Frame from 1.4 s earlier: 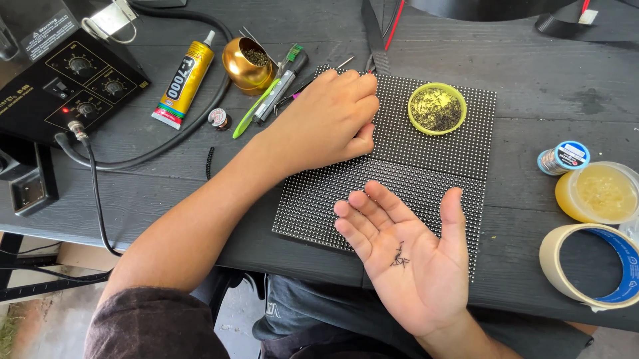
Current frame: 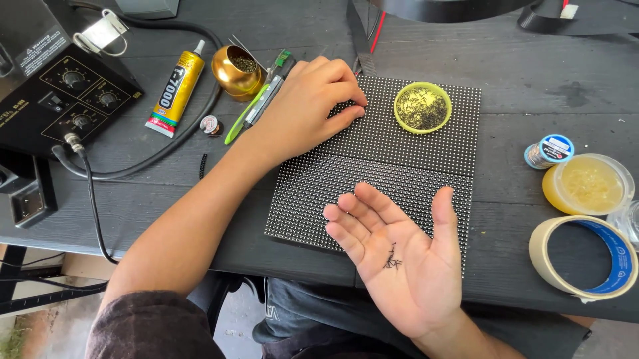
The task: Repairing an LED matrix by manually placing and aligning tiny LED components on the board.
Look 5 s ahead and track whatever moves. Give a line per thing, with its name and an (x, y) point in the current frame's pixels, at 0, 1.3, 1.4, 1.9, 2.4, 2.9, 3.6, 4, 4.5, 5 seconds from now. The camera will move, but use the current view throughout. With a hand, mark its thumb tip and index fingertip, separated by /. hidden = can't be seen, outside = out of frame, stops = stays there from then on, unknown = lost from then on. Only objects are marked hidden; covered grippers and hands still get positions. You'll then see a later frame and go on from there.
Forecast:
left hand: (362, 112)/(361, 108) (364, 91)/(351, 95) (368, 91)/(350, 93) (397, 212)/(399, 212) (365, 108)/(355, 109) (365, 100)/(352, 103) (402, 223)/(396, 224) (378, 98)/(378, 99) (380, 91)/(371, 95) (416, 245)/(395, 240)
right hand: (451, 188)/(359, 188) (442, 191)/(351, 192) (441, 191)/(350, 192) (426, 185)/(359, 187) (438, 185)/(354, 190) (441, 184)/(357, 189) (437, 187)/(363, 188) (438, 187)/(353, 193) (437, 189)/(352, 195) (439, 188)/(394, 175)

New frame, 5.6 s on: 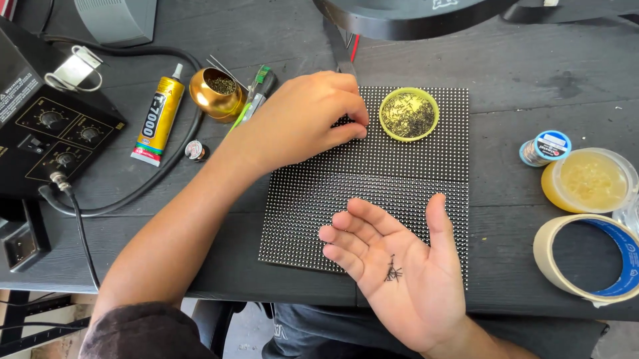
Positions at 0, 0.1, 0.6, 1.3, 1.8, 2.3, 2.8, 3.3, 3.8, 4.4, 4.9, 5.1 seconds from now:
bunch of tiny black screws: (392, 271) (393, 271) (393, 270) (394, 271) (395, 272) (392, 276) (390, 275) (390, 276) (391, 275) (389, 276) (387, 279) (383, 280)
left hand: (362, 132)/(357, 130) (364, 126)/(358, 129) (383, 160)/(369, 168) (360, 146)/(355, 151) (389, 195)/(376, 202) (373, 87)/(370, 80) (374, 85)/(357, 87) (400, 253)/(387, 244) (339, 84)/(340, 84) (350, 89)/(335, 95) (378, 186)/(374, 194) (357, 162)/(352, 165)
right hand: (442, 196)/(351, 207) (443, 197)/(352, 207) (443, 196)/(360, 199) (444, 196)/(353, 207) (442, 197)/(354, 208) (442, 200)/(350, 210) (440, 200)/(348, 211) (434, 202)/(366, 207) (443, 200)/(349, 210) (440, 201)/(347, 211) (437, 205)/(347, 215) (432, 205)/(342, 216)

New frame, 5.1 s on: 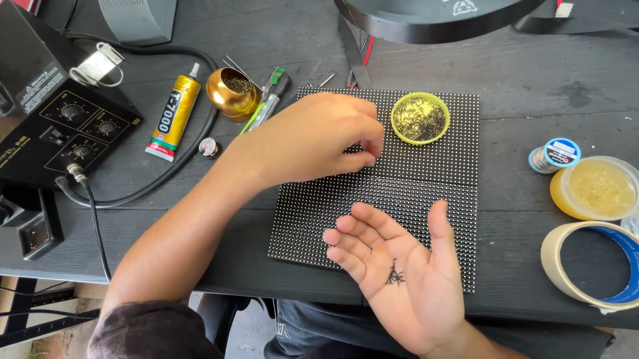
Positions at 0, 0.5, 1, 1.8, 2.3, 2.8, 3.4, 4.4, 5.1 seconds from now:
small black screwdriver with magenta cap: (326, 81) (326, 81) (326, 81) (255, 59) (371, 146) (368, 137) (368, 139) (365, 162) (362, 150)
bunch of tiny black screws: (394, 274) (379, 303) (427, 277) (501, 251) (505, 242) (502, 241) (503, 240) (496, 241) (495, 241)
left hand: (371, 158)/(366, 161) (394, 173)/(384, 177) (277, 119)/(272, 107) (265, 65)/(251, 63) (375, 142)/(384, 96) (375, 146)/(380, 123) (376, 147)/(380, 126) (379, 152)/(396, 116) (380, 162)/(395, 120)
right hand: (444, 202)/(355, 211) (417, 229)/(326, 245) (492, 204)/(390, 206) (603, 184)/(500, 161) (604, 182)/(507, 155) (596, 181)/(504, 158) (597, 183)/(506, 158) (591, 186)/(500, 159) (591, 185)/(497, 158)

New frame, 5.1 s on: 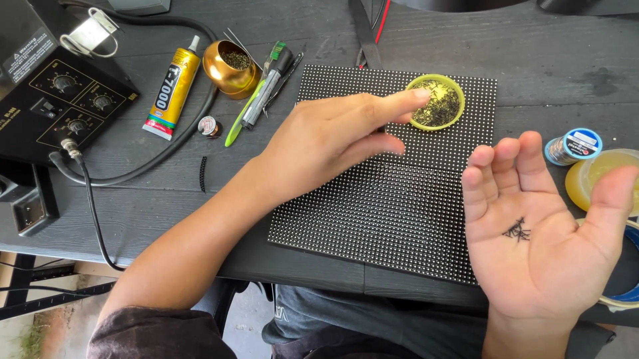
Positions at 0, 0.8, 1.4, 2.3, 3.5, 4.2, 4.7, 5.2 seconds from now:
small black screwdriver with magenta cap: (380, 130) (382, 127) (382, 125) (370, 143) (353, 164) (412, 168) (407, 163) (408, 172)
bunch of tiny black screws: (517, 230) (518, 230) (522, 229) (523, 230) (486, 243) (560, 227) (549, 224) (547, 223)
left hand: (399, 143)/(421, 96) (392, 130)/(419, 89) (399, 136)/(417, 88) (375, 142)/(384, 139) (393, 155)/(425, 159) (435, 185)/(423, 170) (434, 178)/(419, 168) (435, 188)/(418, 179)
right hand: (630, 174)/(526, 143) (634, 177)/(531, 141) (638, 176)/(539, 139) outside/(539, 143) (581, 178)/(478, 148) outside/(585, 134) outside/(565, 134) outside/(563, 135)

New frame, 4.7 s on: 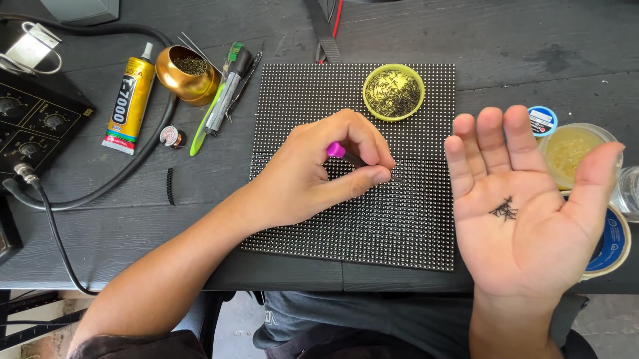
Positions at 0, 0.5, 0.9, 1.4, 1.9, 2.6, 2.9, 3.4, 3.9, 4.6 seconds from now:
small black screwdriver with magenta cap: (359, 163) (364, 171) (362, 170) (362, 171) (364, 175) (364, 178) (364, 177) (364, 176) stops
left hand: (388, 176)/(372, 167) (392, 184)/(374, 178) (388, 183)/(369, 177) (391, 185)/(373, 179) (393, 190)/(371, 184) (392, 192)/(374, 185) (394, 190)/(372, 186) (393, 188)/(371, 184) (392, 185)/(373, 183) (393, 182)/(376, 180)

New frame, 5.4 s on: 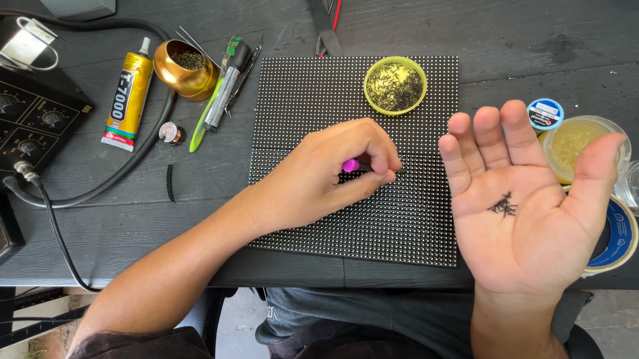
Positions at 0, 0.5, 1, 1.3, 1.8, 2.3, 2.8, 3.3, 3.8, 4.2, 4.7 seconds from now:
small black screwdriver with magenta cap: (366, 168) (366, 164) (366, 162) (364, 160) (362, 155) (365, 157) (360, 144) (403, 154) (401, 155) (403, 167) (406, 162)
bunch of tiny black screws: (502, 205) (502, 206) (503, 206) (502, 206) (503, 206) (504, 206) (505, 206) (521, 207) stops
left hand: (391, 176)/(378, 178) (389, 172)/(379, 173) (388, 169)/(379, 171) (386, 165)/(378, 169) (384, 159)/(375, 164) (388, 164)/(379, 166) (385, 150)/(382, 142) (396, 156)/(393, 152) (399, 160)/(393, 149) (405, 149)/(392, 152) (400, 157)/(397, 144)
right hand: (622, 146)/(508, 114) (619, 146)/(509, 114) (622, 147)/(510, 115) (620, 147)/(509, 115) (619, 146)/(509, 114) (621, 148)/(509, 115) (624, 147)/(514, 114) outside/(528, 110) (638, 140)/(524, 109) stops

